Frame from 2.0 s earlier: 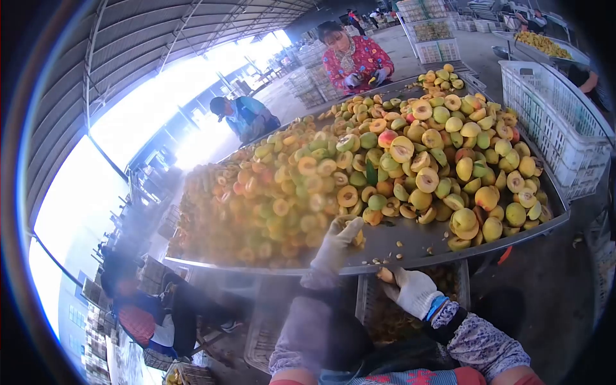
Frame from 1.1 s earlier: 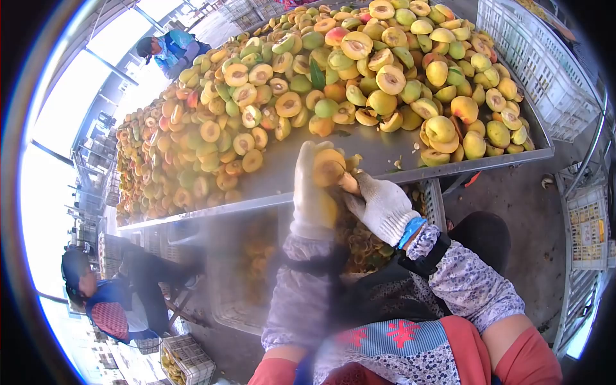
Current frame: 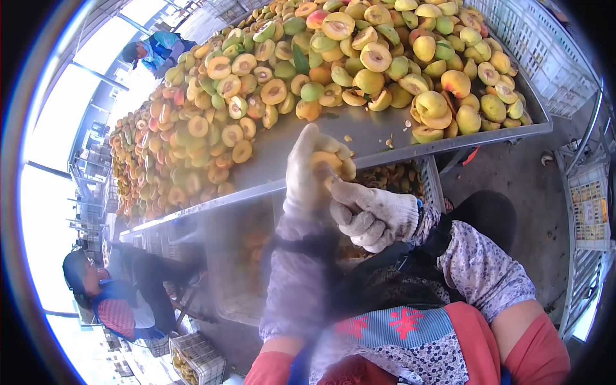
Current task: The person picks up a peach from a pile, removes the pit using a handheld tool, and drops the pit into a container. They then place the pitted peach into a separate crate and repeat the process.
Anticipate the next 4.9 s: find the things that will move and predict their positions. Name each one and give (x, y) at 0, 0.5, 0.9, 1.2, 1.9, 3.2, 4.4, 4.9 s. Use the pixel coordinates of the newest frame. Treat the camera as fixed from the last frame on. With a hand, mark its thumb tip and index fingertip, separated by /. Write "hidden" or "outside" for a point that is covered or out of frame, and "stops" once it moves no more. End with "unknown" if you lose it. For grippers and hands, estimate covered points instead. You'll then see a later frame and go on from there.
wooden-handled pitting tool: (333, 183) (361, 199) (359, 198) (353, 191) (344, 171) (345, 180) (349, 190) (345, 184)
yellow-orange peach half: (325, 165) (247, 232) hidden hidden hidden hidden hidden hidden
orange-skinned peach half: (308, 109) (308, 109) (311, 120) (314, 130) (323, 160) (330, 161) (332, 177) (333, 164)
left hand: (307, 132)/(327, 148) (238, 169)/(234, 168) (337, 112)/(310, 90) (340, 132)/(320, 108) (291, 134)/(327, 137) (295, 144)/(328, 141) (309, 143)/(337, 159) (301, 140)/(332, 140)
right hand: (335, 192)/(344, 225) (365, 212)/(377, 204) (361, 206)/(367, 200) (357, 202)/(362, 193) (344, 184)/(350, 168) (341, 192)/(344, 192) (351, 202)/(362, 195) (336, 193)/(335, 208)

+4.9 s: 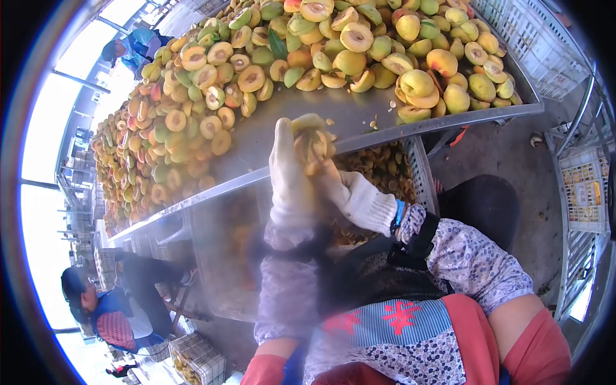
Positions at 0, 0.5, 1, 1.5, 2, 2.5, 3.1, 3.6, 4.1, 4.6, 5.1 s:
wooden-handled pitting tool: (328, 168) (333, 162) (332, 171) (333, 179) (330, 176) (336, 179) (336, 178) (345, 202) (339, 180) (333, 182) (334, 136)
orange-skinned peach half: (314, 148) (308, 148) (310, 155) (315, 159) (320, 150) (330, 159) (331, 158) (265, 189) hidden hidden hidden
large orange peach half with pit: (251, 78) (251, 78) (251, 78) (251, 78) (251, 78) (251, 78) (251, 78) (251, 78) (251, 78) (262, 86) (293, 110)
left hand: (278, 124)/(312, 122) (269, 127)/(306, 122) (268, 128)/(313, 128) (285, 118)/(324, 144) (287, 117)/(321, 130) (313, 117)/(337, 143) (301, 120)/(332, 141) (230, 165)/(245, 172) (235, 111)/(225, 105) (276, 91)/(255, 77) (303, 98)/(294, 95)
right hand: (319, 179)/(319, 195) (325, 177)/(331, 165) (323, 181)/(329, 182) (322, 196)/(322, 195) (322, 189)/(326, 215) (329, 187)/(348, 222) (335, 190)/(346, 226) (346, 217)/(354, 205) (342, 192)/(358, 181) (340, 190)/(348, 185) (332, 155)/(343, 145)

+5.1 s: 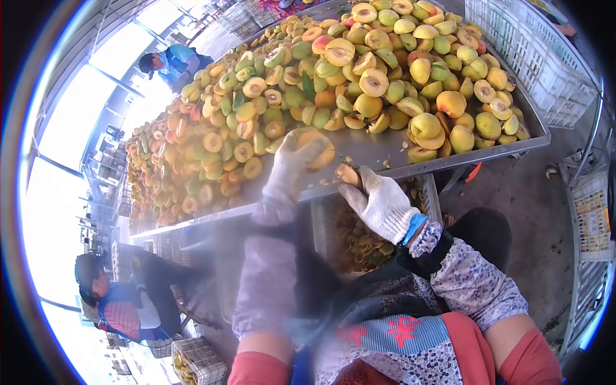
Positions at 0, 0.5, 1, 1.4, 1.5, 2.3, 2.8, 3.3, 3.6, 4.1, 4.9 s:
wooden-handled pitting tool: (347, 174) (332, 186) (336, 199) (336, 202) (333, 202) (355, 219) (352, 189) (342, 189) (335, 200) (335, 203) (346, 222)
large orange peach half with pit: (316, 149) (311, 177) (318, 182) (322, 182) (322, 181) (246, 232) hidden hidden hidden hidden hidden
pale orange peach half: hidden (307, 150) (307, 150) (307, 150) (307, 150) (307, 150) (320, 149) (321, 179) (319, 184) (328, 184) (256, 249)
left hand: (324, 140)/(317, 136) (279, 155)/(309, 152) (289, 159)/(315, 162) (295, 157)/(323, 164) (291, 158)/(322, 163) (233, 194)/(230, 191) (323, 141)/(320, 137) (298, 158)/(315, 156) (297, 159)/(316, 163) (308, 160)/(328, 172) (236, 181)/(239, 187)
right hand: (345, 190)/(355, 182) (331, 197)/(343, 189) (333, 209)/(341, 208) (329, 212)/(336, 215) (326, 212)/(331, 234) (358, 233)/(370, 224) (353, 203)/(363, 196) (341, 200)/(352, 194) (329, 208)/(336, 210) (332, 213)/(335, 239) (348, 234)/(362, 223)

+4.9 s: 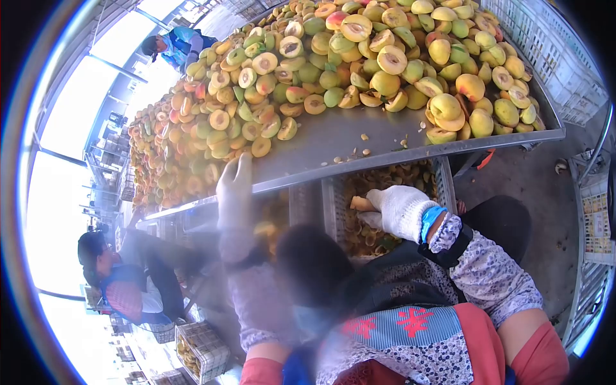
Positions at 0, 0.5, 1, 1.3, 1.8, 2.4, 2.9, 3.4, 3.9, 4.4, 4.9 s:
wooden-handled pitting tool: (362, 203) (354, 194) (359, 165) (356, 166) (358, 172) (359, 179) (353, 186) (360, 200) (364, 202) (358, 166) (362, 176)
pale yellow-green peach half: hidden (292, 134) (337, 144) (334, 152) (343, 155) (345, 162) (349, 164) (338, 167) hidden hidden hidden
green peach half with red blush: hidden hidden hidden (299, 137) (299, 137) (299, 137) (299, 137) (299, 137) (299, 137) (315, 135) (351, 159)
small yellow peach half: hidden (311, 138) (321, 131) (329, 125) stops
left hand: (244, 158)/(247, 164) (298, 127)/(285, 122) (310, 122)/(333, 114) (307, 126)/(339, 123) (311, 133)/(340, 126) (325, 126)/(349, 128) (334, 132)/(356, 133) (311, 135)/(332, 131) (262, 159)/(249, 155) (310, 132)/(309, 114) (330, 132)/(354, 141)
right hand: (364, 216)/(378, 205) (356, 207)/(369, 196) (356, 175)/(362, 171) (354, 176)/(364, 177) (351, 180)/(354, 185) (353, 189)/(356, 195) (356, 188)/(364, 223) (351, 212)/(355, 207) (370, 212)/(381, 206) (357, 179)/(367, 176) (358, 190)/(367, 189)

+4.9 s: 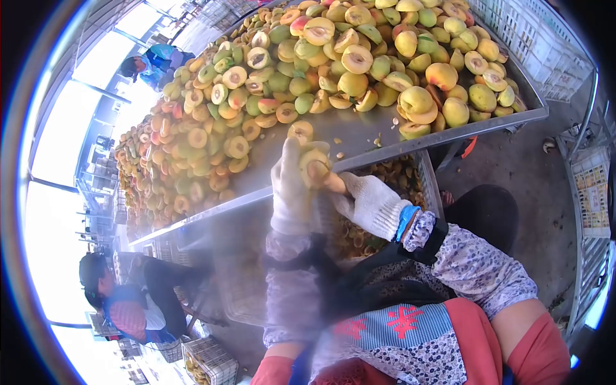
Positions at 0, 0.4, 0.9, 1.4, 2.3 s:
wooden-handled pitting tool: (333, 181) (331, 193) (333, 198) (331, 206) (318, 217)
green peach half with red blush: (315, 167) (317, 173) (320, 181) (324, 187) (251, 221)
left hand: (293, 142)/(322, 148) (299, 150)/(324, 159) (304, 152)/(328, 158) (317, 156)/(338, 169) (227, 201)/(242, 188)
right hand: (330, 196)/(341, 193) (325, 205)/(324, 200) (325, 210)/(330, 215) (332, 211)/(348, 242) (318, 231)/(323, 224)

